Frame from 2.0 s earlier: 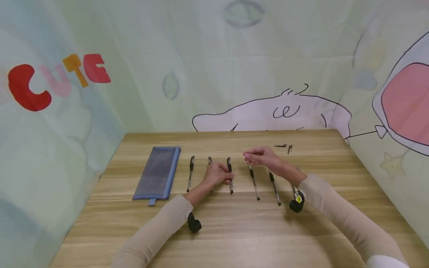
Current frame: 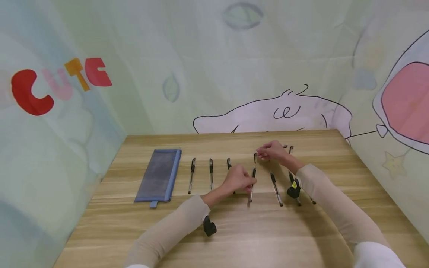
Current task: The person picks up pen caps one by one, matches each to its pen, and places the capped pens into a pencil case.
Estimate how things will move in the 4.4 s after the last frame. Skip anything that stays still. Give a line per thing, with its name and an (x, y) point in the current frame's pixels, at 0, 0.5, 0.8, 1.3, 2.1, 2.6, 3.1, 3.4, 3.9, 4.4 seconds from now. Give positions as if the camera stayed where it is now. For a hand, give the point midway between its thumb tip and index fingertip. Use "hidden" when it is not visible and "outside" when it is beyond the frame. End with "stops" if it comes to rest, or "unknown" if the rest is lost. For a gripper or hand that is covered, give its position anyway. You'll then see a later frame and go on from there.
black gel pen: (253, 184) (248, 177) (246, 177) (246, 177) (246, 176) (247, 177) (248, 176) (247, 176) (246, 173) (243, 169)
clear pen cap with black clip: (255, 158) (255, 158) (255, 158) (254, 157) (252, 151) (252, 151) (248, 152) (248, 150) (247, 154) (243, 152)
left hand: (246, 182) (242, 178) (240, 176) (240, 177) (240, 177) (240, 177) (242, 176) (241, 177) (240, 173) (237, 169)
right hand: (249, 151) (247, 155) (246, 155) (247, 158) (242, 149) (242, 150) (239, 152) (239, 150) (235, 154) (232, 151)

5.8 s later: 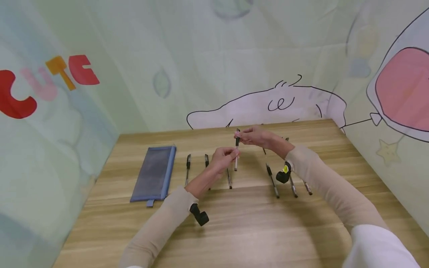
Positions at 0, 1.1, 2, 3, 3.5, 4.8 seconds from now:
black gel pen: (237, 151) (234, 159) (241, 160) (241, 167) (239, 172) (239, 172)
clear pen cap with black clip: (238, 135) (238, 143) (240, 150) (240, 156) stops
left hand: (231, 151) (230, 158) (235, 161) (236, 167) (236, 169) (261, 181)
right hand: (227, 135) (227, 138) (230, 143) (251, 140) (251, 145) (259, 147)

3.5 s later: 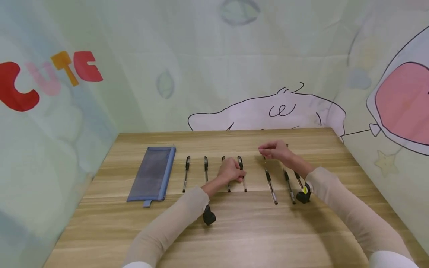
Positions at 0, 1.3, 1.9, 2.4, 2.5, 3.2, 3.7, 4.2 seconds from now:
black gel pen: (271, 186) (267, 187) (258, 183) (243, 171) (240, 168) (236, 172) (238, 175) (240, 174)
clear pen cap with black clip: (263, 156) (263, 156) (262, 154) (261, 153) (260, 153) (251, 149) (246, 146) (241, 149)
left hand: (235, 172) (260, 186) (251, 180) (237, 168) (234, 166) (229, 170) (232, 174) (233, 174)
right hand: (251, 149) (259, 151) (255, 154) (253, 156) (252, 154) (242, 148) (238, 144) (233, 148)

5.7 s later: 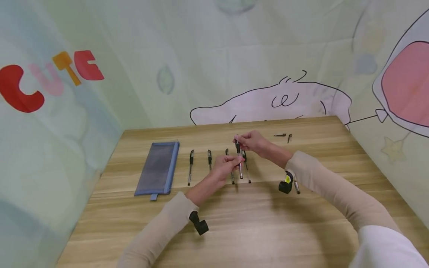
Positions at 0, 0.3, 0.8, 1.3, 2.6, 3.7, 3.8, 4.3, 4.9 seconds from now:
black gel pen: (239, 159) (240, 155) (241, 161) (250, 158) (259, 166) stops
black gel pen: (295, 182) (295, 182) (295, 182) (295, 182) (295, 182) (294, 175) (291, 176) (275, 174) (238, 172)
clear pen cap with black clip: (237, 141) (237, 138) (242, 146) (252, 143) (257, 153) stops
left hand: (234, 157) (235, 154) (239, 163) (248, 160) (259, 168) (284, 173) (282, 173) (270, 170) (236, 167)
right hand: (227, 139) (227, 136) (234, 143) (243, 142) (260, 140) (271, 136) (271, 136) (275, 136) (267, 138)

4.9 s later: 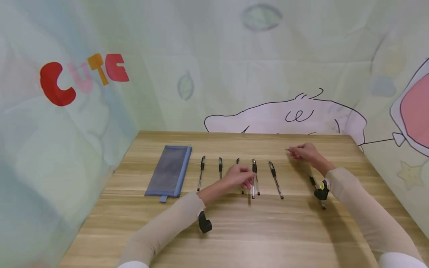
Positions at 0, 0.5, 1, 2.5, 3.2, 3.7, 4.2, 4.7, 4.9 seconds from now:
black gel pen: (253, 180) (249, 182) (247, 183) (251, 182) (249, 179) (248, 177) (244, 176) (249, 168) (249, 169)
clear pen cap with black clip: (290, 150) (290, 149) (284, 147) (254, 150) (251, 156) (251, 157) (248, 157) (250, 149) (251, 150)
left hand: (247, 176) (243, 179) (241, 180) (244, 179) (242, 177) (243, 175) (239, 174) (242, 168) (243, 169)
right hand: (279, 150) (282, 150) (274, 149) (244, 151) (241, 158) (240, 157) (237, 158) (240, 150) (241, 150)

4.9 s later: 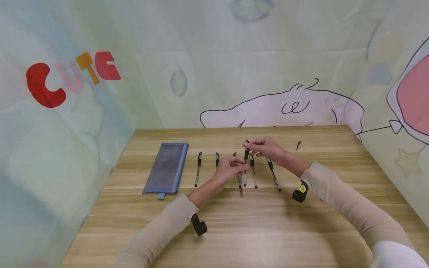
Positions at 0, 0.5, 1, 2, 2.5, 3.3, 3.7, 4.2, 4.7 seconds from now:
black gel pen: (245, 164) (249, 164) (265, 162) (290, 173) stops
black gel pen: (309, 180) (309, 180) (309, 180) (309, 180) (309, 180) (310, 175) (283, 171) (238, 180) (237, 181)
clear pen cap with black clip: (247, 145) (249, 148) (264, 147) (281, 157) stops
left hand: (239, 164) (242, 165) (257, 162) (281, 172) (296, 173) (305, 178) (283, 173) (242, 177) (237, 177)
right hand: (237, 145) (247, 146) (268, 146) (285, 145) (291, 145) (308, 146) (301, 148) (292, 143) (289, 145)

